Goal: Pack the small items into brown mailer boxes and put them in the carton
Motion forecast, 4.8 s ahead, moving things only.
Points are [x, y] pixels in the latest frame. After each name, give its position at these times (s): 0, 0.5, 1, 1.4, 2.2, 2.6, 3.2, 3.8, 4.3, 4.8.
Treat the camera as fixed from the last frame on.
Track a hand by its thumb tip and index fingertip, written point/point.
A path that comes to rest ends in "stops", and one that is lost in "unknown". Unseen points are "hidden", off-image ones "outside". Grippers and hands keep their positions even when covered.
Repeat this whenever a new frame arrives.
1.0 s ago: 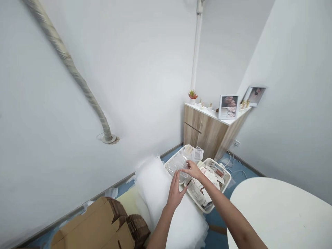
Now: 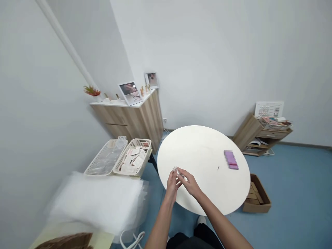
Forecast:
small clear hinged plastic case: [176, 172] [206, 163] [203, 167] [194, 171] [195, 172] [195, 172] [195, 172] [187, 171] [193, 172] [192, 171]
white card of press-on nails: hidden hidden hidden hidden hidden hidden [146, 152] [185, 170] [189, 171] [188, 170]
left hand: [176, 171]/[178, 168] [209, 162]/[206, 163] [198, 163]/[199, 165] [186, 169]/[186, 172] [145, 172]/[140, 165] [145, 174]/[140, 166] [147, 168]/[138, 161] [185, 173]/[183, 165] [188, 176]/[186, 167] [188, 173]/[185, 167]
right hand: [178, 176]/[176, 168] [213, 166]/[207, 160] [212, 161]/[206, 165] [202, 167]/[202, 171] [157, 155]/[156, 151] [137, 155]/[136, 151] [146, 146]/[148, 149] [189, 159]/[189, 162] [205, 172]/[205, 172] [202, 171]/[200, 171]

